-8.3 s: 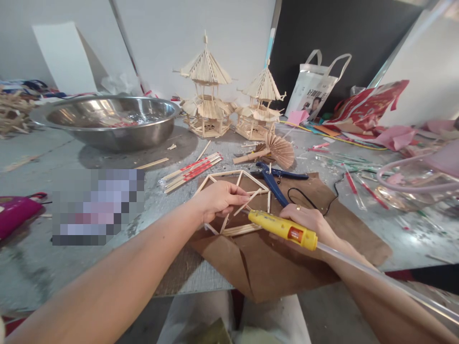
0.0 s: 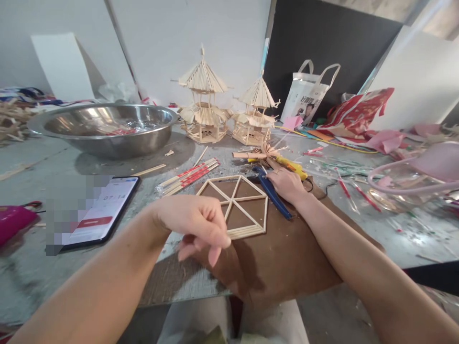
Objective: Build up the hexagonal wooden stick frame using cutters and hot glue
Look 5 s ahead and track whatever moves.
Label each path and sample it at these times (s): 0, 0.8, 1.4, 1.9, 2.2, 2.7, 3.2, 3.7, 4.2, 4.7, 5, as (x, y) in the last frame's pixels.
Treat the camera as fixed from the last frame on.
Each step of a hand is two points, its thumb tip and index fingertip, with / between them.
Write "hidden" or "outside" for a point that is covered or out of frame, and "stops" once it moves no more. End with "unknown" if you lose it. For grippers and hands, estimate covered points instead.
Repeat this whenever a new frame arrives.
thin wooden stick: hidden (262, 190) (255, 194) (249, 219) (251, 220) (254, 176) (248, 196) (244, 217) (242, 222) stops
left hand: (232, 245)/(214, 267) (248, 191)/(245, 187) (248, 203)/(240, 214) (248, 224)/(245, 223) (248, 223)/(247, 223) (211, 162)/(217, 163) (230, 178)/(222, 193) (237, 210)/(232, 214) (234, 223)/(230, 225) (234, 227)/(229, 231) (234, 226)/(228, 230)
right hand: (271, 179)/(267, 178) (280, 171)/(280, 173) (268, 177)/(268, 179) (260, 217)/(260, 217) (259, 221)/(261, 221) (265, 187)/(264, 189) (261, 197)/(262, 197) (262, 218)/(260, 218) (260, 223)/(258, 223) stops

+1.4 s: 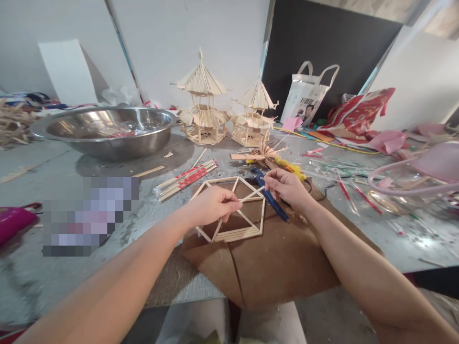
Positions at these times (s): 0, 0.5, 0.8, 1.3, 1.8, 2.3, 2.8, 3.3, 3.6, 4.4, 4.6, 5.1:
thin wooden stick: (251, 196) (245, 221) (247, 222) (251, 178) (245, 198) (240, 219) (238, 224) stops
left hand: (244, 205)/(236, 216) (244, 226)/(242, 225) (244, 225)/(243, 225) (207, 164)/(214, 164) (226, 180)/(219, 195) (233, 212)/(229, 216) (230, 225)/(226, 227) (230, 229)/(225, 233) (230, 228)/(224, 232) (229, 230)/(222, 234) stops
right hand: (264, 179)/(265, 181) (256, 219)/(256, 219) (256, 223)/(258, 223) (262, 188)/(261, 190) (258, 198)/(259, 199) (258, 220)/(257, 220) (256, 226)/(254, 225) (255, 227)/(253, 227) (254, 227)/(253, 228) (255, 223)/(256, 228) stops

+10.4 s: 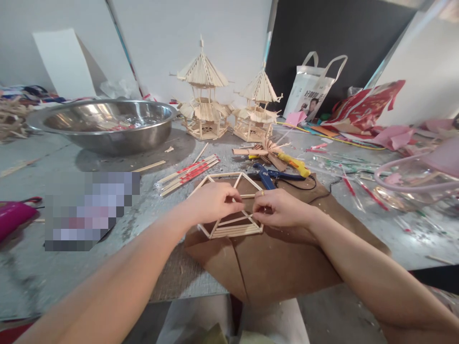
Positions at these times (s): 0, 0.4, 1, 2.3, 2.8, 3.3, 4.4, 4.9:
blue cutters: (267, 178) (267, 178) (267, 178) (277, 143) (279, 143) (291, 148) (256, 181) (256, 181)
thin wooden stick: (247, 197) (249, 196) (250, 194) (240, 166) (244, 176) (253, 182) (245, 173) (245, 174)
left hand: (245, 206)/(240, 206) (252, 204)/(242, 214) (250, 198)/(243, 205) (232, 174)/(233, 182) (240, 179)/(238, 191) (250, 189)/(246, 199) (238, 181)/(236, 191) (241, 182)/(235, 194)
right hand: (257, 216)/(257, 219) (256, 207)/(255, 207) (254, 199)/(254, 201) (286, 180)/(285, 171) (294, 186)/(290, 180) unknown

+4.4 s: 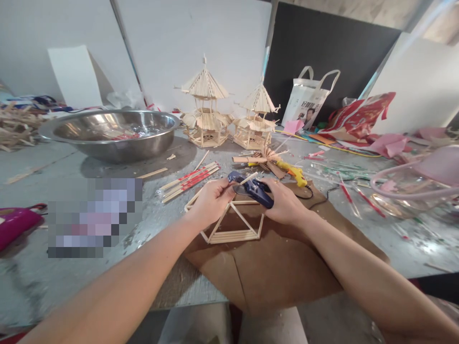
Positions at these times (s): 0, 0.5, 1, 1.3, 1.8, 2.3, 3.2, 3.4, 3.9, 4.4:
blue cutters: (255, 188) (255, 188) (254, 189) (254, 189) (254, 189) (254, 190) (248, 184) (240, 179) (226, 173) (233, 170)
thin wooden stick: (245, 181) (245, 182) (245, 182) (245, 182) (244, 182) (246, 182) (237, 175) (227, 172) (214, 167) (211, 170)
left hand: (238, 188)/(236, 198) (241, 189)/(235, 201) (243, 189)/(233, 203) (242, 189)/(233, 204) (242, 190)/(240, 201) (244, 191)/(243, 203) (236, 183)/(236, 194) (227, 180)/(226, 192) (212, 174)/(213, 186) (212, 174)/(213, 181)
right hand: (265, 207)/(257, 184) (265, 208)/(258, 185) (267, 205)/(257, 186) (263, 204)/(258, 188) (263, 204)/(260, 191) (263, 205)/(258, 188) (256, 199)/(257, 194) (250, 194)/(249, 190) (230, 186)/(238, 182) (234, 183)/(239, 177)

